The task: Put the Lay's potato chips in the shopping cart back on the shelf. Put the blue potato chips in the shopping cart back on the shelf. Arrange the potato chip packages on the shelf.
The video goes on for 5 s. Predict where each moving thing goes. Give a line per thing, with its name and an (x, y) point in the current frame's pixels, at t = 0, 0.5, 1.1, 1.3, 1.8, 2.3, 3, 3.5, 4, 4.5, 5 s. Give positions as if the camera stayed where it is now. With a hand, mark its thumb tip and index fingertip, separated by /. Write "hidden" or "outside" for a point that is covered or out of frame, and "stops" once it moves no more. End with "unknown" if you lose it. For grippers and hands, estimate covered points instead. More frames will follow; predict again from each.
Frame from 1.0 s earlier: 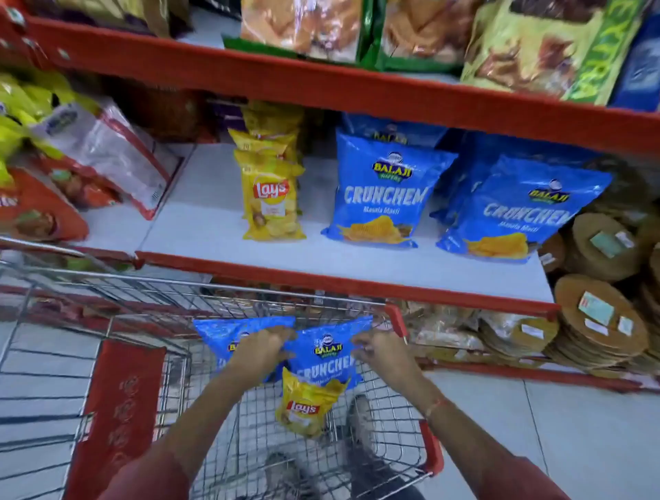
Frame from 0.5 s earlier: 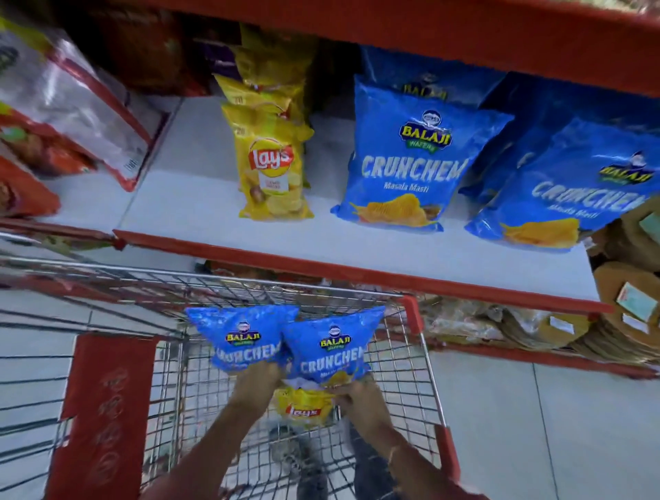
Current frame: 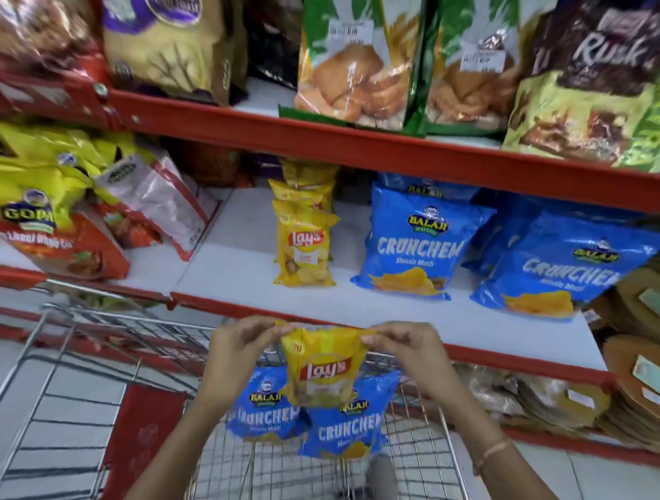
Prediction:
yellow Lay's chip bag: (324, 366) (331, 275) stops
blue Balaji Crunchem chip bag: (349, 421) (349, 421) (349, 408) (347, 417) (366, 409) (476, 295) (469, 290) stops
blue Balaji Crunchem chip bag: (265, 406) (265, 406) (265, 406) (265, 406) (265, 406) (265, 406) (265, 406) (265, 400) (290, 410) (541, 372) outside
left hand: (287, 331)/(289, 331) (299, 242)/(295, 243) (313, 396)/(312, 368) (310, 398)/(316, 387) (316, 381)/(320, 376) (420, 245)/(419, 241) (324, 323)/(319, 310) (205, 407)/(221, 382) (244, 395)/(247, 395) (490, 331)/(455, 323) (588, 272)/(584, 267)
right hand: (366, 343)/(362, 339) (361, 246)/(360, 244) (384, 382)/(380, 355) (406, 417)/(384, 380) (424, 384)/(417, 383) (569, 259)/(569, 254) (397, 327)/(395, 318) (320, 379)/(314, 367) (357, 428)/(342, 403) (619, 337)/(617, 322) outside

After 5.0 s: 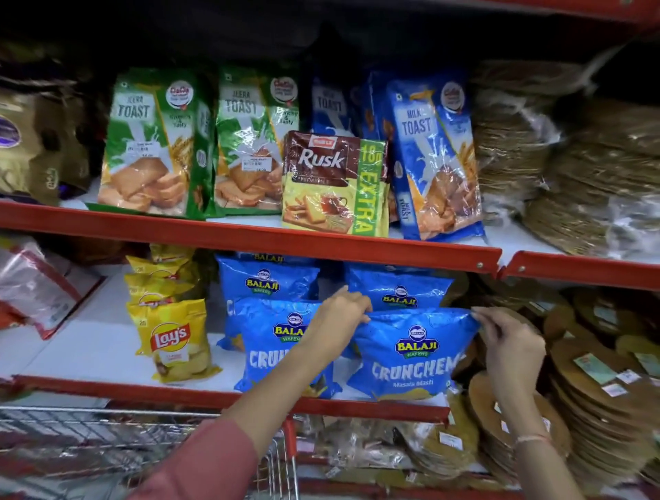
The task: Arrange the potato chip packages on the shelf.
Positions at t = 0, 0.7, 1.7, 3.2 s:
blue Balaji Crunchem chip bag: (412, 353) (397, 356) (397, 356) (404, 359)
left hand: (362, 315)/(363, 311) (176, 318)/(179, 288) (194, 307)/(194, 283) (365, 311)/(363, 304)
right hand: (483, 318)/(475, 311) (223, 316)/(231, 290) (240, 301)/(260, 280) (454, 340)/(439, 322)

